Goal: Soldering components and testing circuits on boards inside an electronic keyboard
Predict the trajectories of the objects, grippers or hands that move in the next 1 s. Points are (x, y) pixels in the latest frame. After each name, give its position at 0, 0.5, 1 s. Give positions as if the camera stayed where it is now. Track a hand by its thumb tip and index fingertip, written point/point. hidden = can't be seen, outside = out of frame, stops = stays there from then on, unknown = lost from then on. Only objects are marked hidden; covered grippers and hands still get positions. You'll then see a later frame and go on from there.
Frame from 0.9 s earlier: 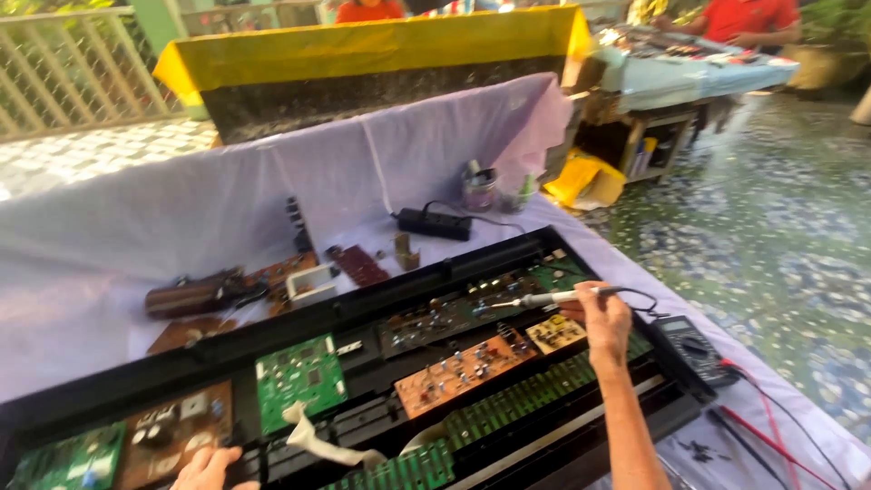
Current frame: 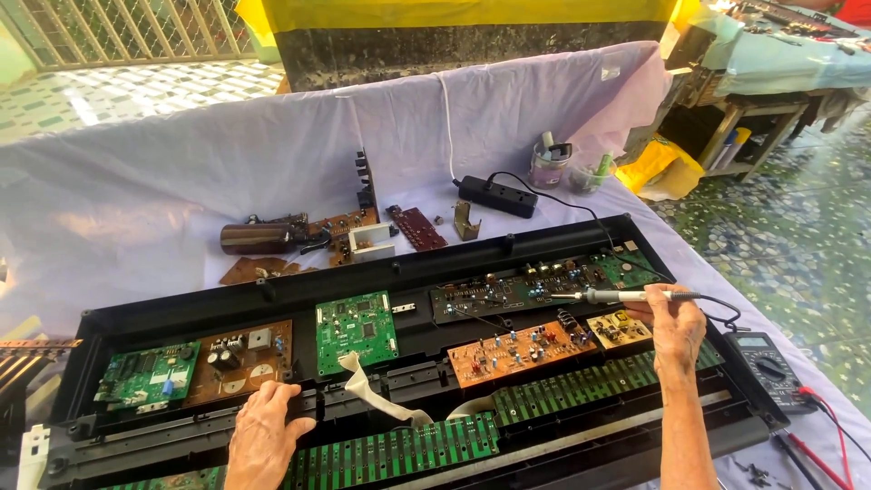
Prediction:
grey and white soldering iron: (619, 295) (596, 309) (590, 313)
right hand: (649, 287)/(648, 288) (639, 285)/(632, 289) (624, 286)/(618, 292)

